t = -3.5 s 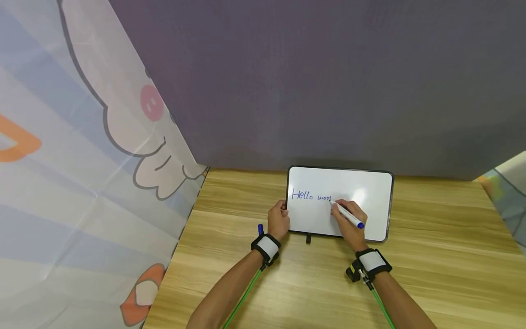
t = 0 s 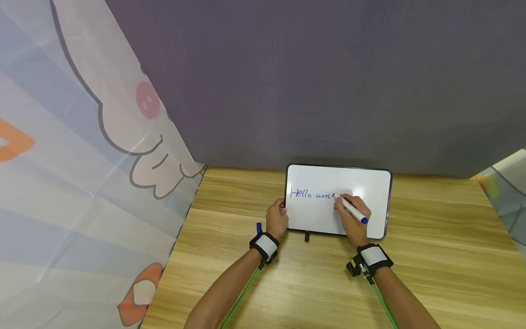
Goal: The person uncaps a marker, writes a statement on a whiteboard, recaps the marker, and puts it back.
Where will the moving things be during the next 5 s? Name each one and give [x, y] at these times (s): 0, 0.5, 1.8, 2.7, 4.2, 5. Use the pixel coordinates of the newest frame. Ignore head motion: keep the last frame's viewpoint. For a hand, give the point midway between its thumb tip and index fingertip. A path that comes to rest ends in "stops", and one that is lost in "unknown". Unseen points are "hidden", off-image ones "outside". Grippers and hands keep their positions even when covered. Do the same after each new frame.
white marker with blue end: [353, 210] [353, 211] [357, 210] [355, 213] [362, 214] [369, 214]
left hand: [286, 209] [286, 209] [285, 210] [286, 209] [285, 209] [261, 224]
right hand: [342, 200] [341, 200] [346, 200] [345, 203] [351, 205] [358, 204]

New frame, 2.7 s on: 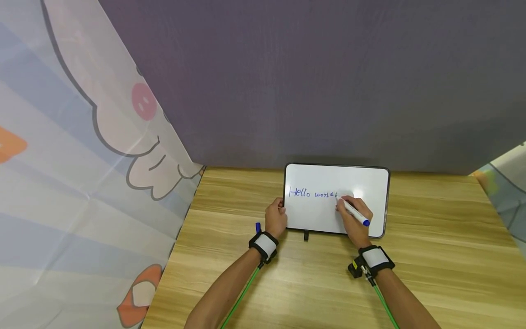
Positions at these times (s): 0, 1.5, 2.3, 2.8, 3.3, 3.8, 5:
white marker with blue end: [354, 212] [361, 213] [367, 213] [367, 217] [365, 218] [358, 219] [337, 223]
blue marker cap: [258, 228] [258, 228] [259, 225] [258, 227] [260, 217] [285, 214] [309, 219]
left hand: [284, 208] [284, 208] [259, 224] [258, 229] [260, 221] [287, 215] [314, 222]
right hand: [344, 202] [350, 203] [356, 203] [356, 205] [353, 208] [344, 212] [323, 219]

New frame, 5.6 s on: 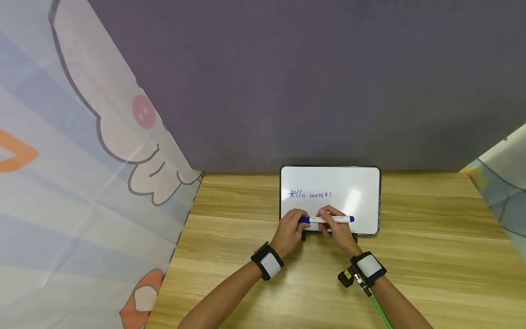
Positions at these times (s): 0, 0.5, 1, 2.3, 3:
white marker with blue end: [330, 219] [328, 219] [324, 223] [285, 244] [257, 249]
blue marker cap: [305, 220] [303, 220] [301, 225] hidden [252, 281]
left hand: [311, 223] [308, 225] [306, 230] [276, 258] [253, 272]

